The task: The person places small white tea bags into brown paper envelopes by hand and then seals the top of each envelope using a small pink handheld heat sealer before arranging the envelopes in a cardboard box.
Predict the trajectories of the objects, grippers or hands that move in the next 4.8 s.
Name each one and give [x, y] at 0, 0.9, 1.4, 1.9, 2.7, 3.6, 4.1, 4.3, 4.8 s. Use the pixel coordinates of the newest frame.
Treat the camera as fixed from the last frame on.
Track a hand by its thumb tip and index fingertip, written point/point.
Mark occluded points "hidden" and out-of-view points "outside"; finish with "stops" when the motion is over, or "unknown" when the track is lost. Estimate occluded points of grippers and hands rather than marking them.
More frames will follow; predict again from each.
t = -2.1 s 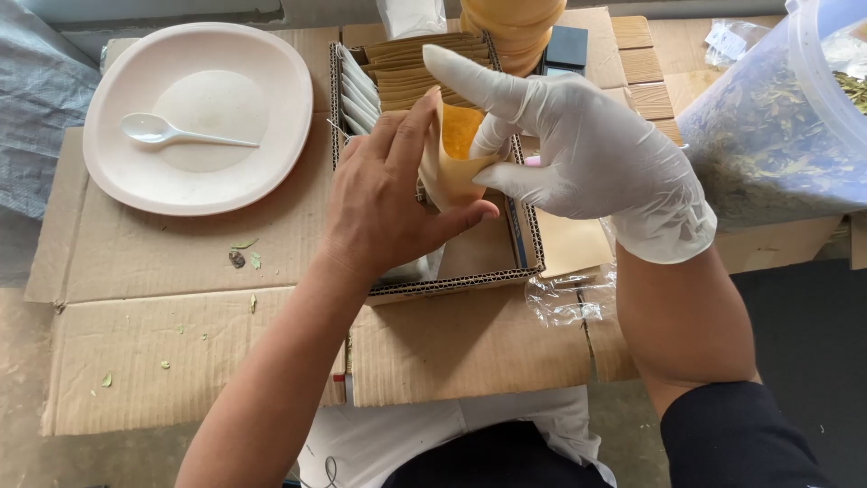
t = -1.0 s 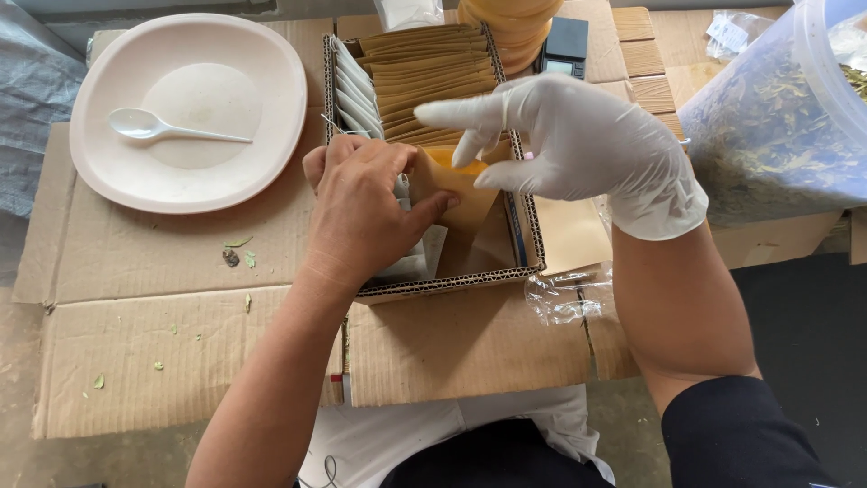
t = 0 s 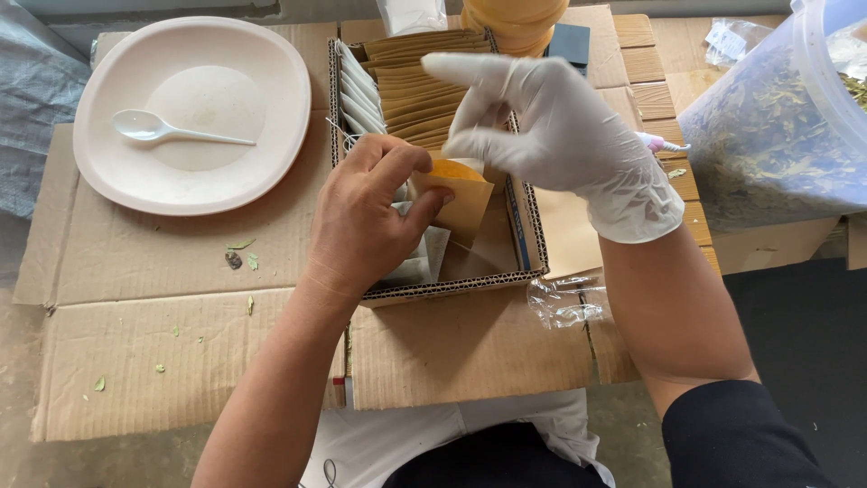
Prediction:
brown paper envelope: [458, 198] [455, 198] [457, 186] [455, 177] [459, 179] [459, 181] [460, 179] [465, 175] [461, 170]
white tea bag: [462, 161] [458, 155] [470, 131] [483, 79] [453, 110] [452, 126] [467, 132] [471, 124] [467, 120]
left hand: [442, 190]/[425, 169] [440, 187]/[427, 172] [433, 181]/[426, 163] [425, 183]/[432, 156] [426, 178]/[434, 149] [412, 175]/[391, 155] [415, 168]/[383, 126] [420, 156]/[398, 107] [425, 157]/[418, 149]
right hand: [453, 139]/[429, 63] [475, 146]/[483, 143] [492, 106]/[470, 62] [488, 79]/[501, 31] [476, 98]/[492, 81] [470, 124]/[444, 29] [469, 125]/[441, 50] [470, 129]/[447, 47] [467, 123]/[450, 42]

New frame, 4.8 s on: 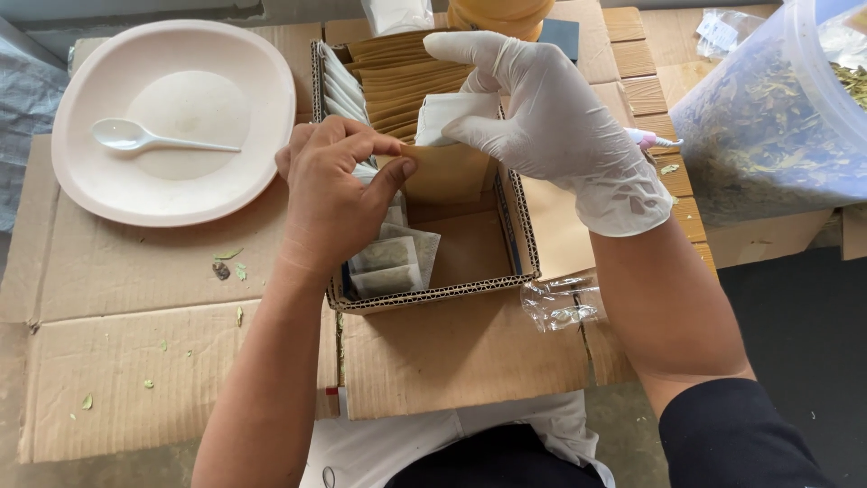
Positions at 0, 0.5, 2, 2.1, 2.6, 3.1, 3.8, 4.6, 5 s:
brown paper envelope: [448, 174] [445, 170] [445, 179] [444, 179] [440, 181] [441, 171] [437, 158] stops
white tea bag: [451, 123] [454, 119] [454, 129] [455, 135] [461, 146] [456, 127] [435, 112] hidden hidden
left hand: [411, 161]/[404, 153] [402, 153]/[400, 157] [405, 160]/[402, 168] [404, 158]/[402, 168] [405, 159]/[405, 168] [415, 173]/[402, 161] [397, 162]/[392, 168] stops
right hand: [452, 126]/[432, 43] [447, 120]/[434, 38] [453, 143]/[421, 35] [442, 142]/[424, 35] [446, 154]/[408, 54] [454, 144]/[418, 34] [457, 143]/[417, 38] [457, 151]/[417, 31] [448, 157]/[423, 43]

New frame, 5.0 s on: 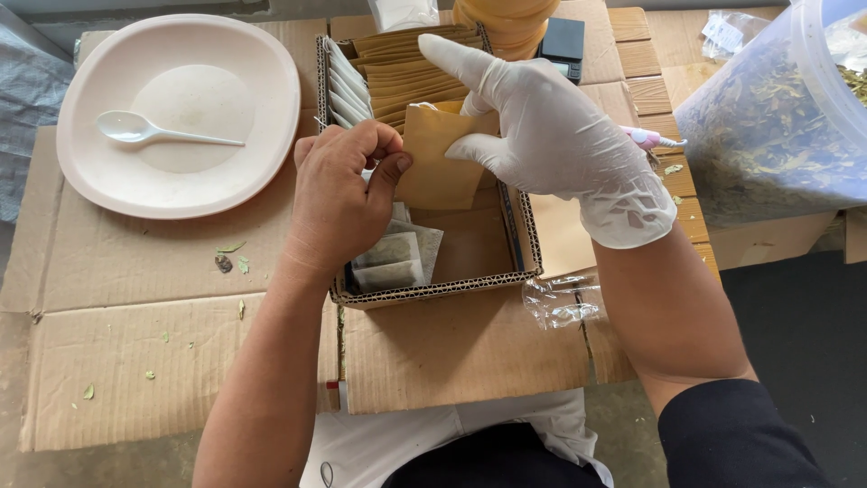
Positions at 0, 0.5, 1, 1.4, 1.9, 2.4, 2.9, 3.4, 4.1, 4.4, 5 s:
brown paper envelope: [442, 156] [441, 157] [440, 147] [441, 154] [436, 157] [435, 147] [437, 149] [437, 152] [440, 143] [440, 169] [441, 175]
left hand: [404, 159]/[399, 159] [407, 161]/[400, 161] [400, 158]/[395, 165] [402, 159]/[398, 164] [400, 159]/[397, 162] [411, 177]/[386, 170] [406, 174]/[384, 171] [405, 173]/[383, 170] [406, 169]/[376, 168] [428, 177]/[399, 142] [422, 170]/[410, 177]
right hand: [454, 152]/[431, 38] [465, 146]/[419, 52] [464, 137]/[430, 23] [468, 141]/[425, 56] [468, 158]/[413, 62] [468, 136]/[422, 48] [473, 134]/[416, 47] [474, 136]/[412, 56] [470, 127]/outside [447, 151]/[426, 47] [460, 165]/[435, 76]

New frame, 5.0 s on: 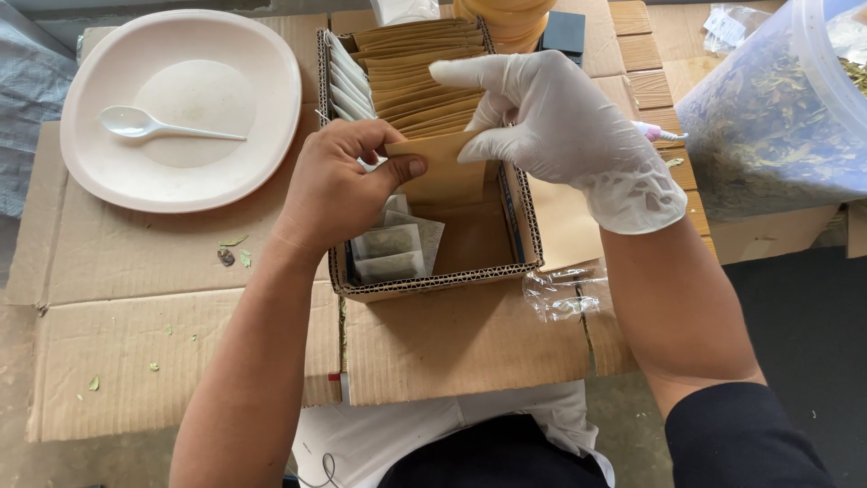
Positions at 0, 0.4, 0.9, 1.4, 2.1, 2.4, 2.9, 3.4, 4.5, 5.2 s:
brown paper envelope: [442, 168] [457, 156] [464, 173] [464, 173] [464, 173] [464, 173] [464, 173] [464, 173] [449, 165] [449, 167]
pink handheld heat sealer: [643, 131] [643, 131] [643, 131] [643, 131] [643, 131] [643, 131] [640, 133] [632, 124] [507, 108] [467, 127]
left hand: [423, 163]/[410, 170] [413, 158]/[411, 167] [416, 155]/[392, 135] [422, 142]/[412, 125] [574, 100]/[549, 91] [581, 112]/[574, 65] [563, 128]/[558, 102] [569, 145]/[564, 105] [429, 167]/[416, 139] [421, 153]/[421, 140]
right hand: [460, 158]/[435, 69] [487, 136]/[479, 61] [485, 114]/[488, 49] [485, 116]/[483, 79] [561, 99]/[548, 69] [575, 113]/[583, 54] [589, 153]/[591, 86] [590, 148]/[603, 122] [484, 135]/[491, 74] [463, 147]/[468, 96]

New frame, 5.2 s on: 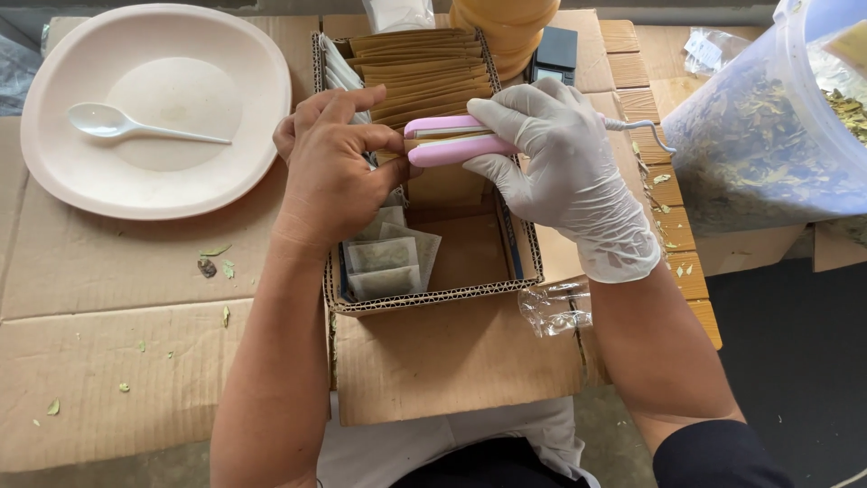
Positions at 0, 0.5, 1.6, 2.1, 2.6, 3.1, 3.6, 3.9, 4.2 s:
pink handheld heat sealer: [481, 140] [483, 139] [486, 131] [483, 142] [478, 138] [480, 130] [466, 129] stops
left hand: [417, 161]/[418, 148] [428, 168]/[417, 154] [421, 160]/[414, 156] [422, 162]/[416, 150] [420, 160]/[414, 148] [421, 157]/[413, 147] [420, 152]/[407, 148] stops
right hand: [463, 157]/[469, 106] [463, 151]/[474, 114] [469, 144]/[481, 102] [465, 153]/[474, 104] [480, 152]/[492, 141] [491, 142]/[477, 116] [465, 150]/[456, 111] [461, 149]/[453, 108] [464, 146]/[461, 109]

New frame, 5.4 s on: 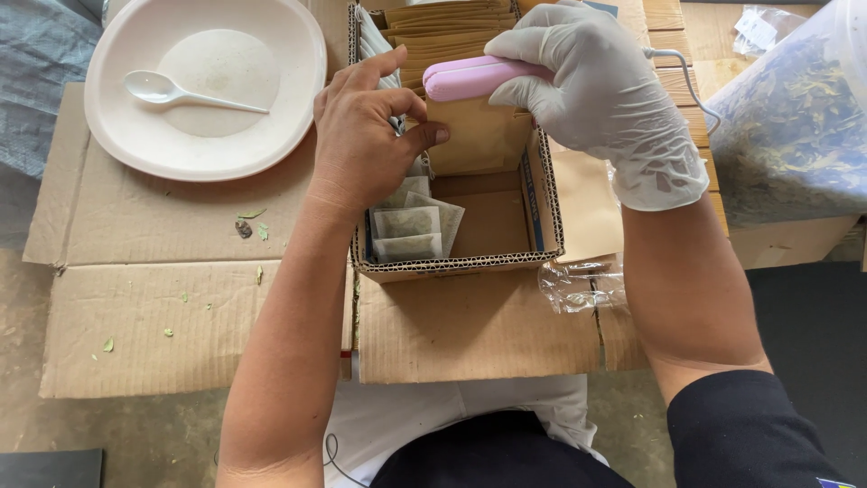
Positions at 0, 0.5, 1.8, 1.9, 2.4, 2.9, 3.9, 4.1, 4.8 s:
brown paper envelope: [469, 131] [466, 94] [454, 110] [453, 112] [454, 114] [456, 113] [458, 118] stops
pink handheld heat sealer: [496, 76] [508, 33] [490, 59] [489, 57] [491, 59] [492, 63] [489, 71] stops
left hand: [449, 133]/[428, 126] [446, 116]/[419, 113] [448, 106]/[448, 78] [447, 109]/[446, 80] [449, 113]/[441, 102] [450, 114]/[444, 90] [450, 106]/[448, 92] stops
right hand: [497, 93]/[489, 64] [499, 51]/[502, 17] [477, 89]/[478, 42] [477, 87]/[476, 44] [481, 76]/[478, 40] [484, 69]/[485, 67] [482, 85]/[479, 64] [481, 82]/[495, 84] [483, 88]/[482, 74]

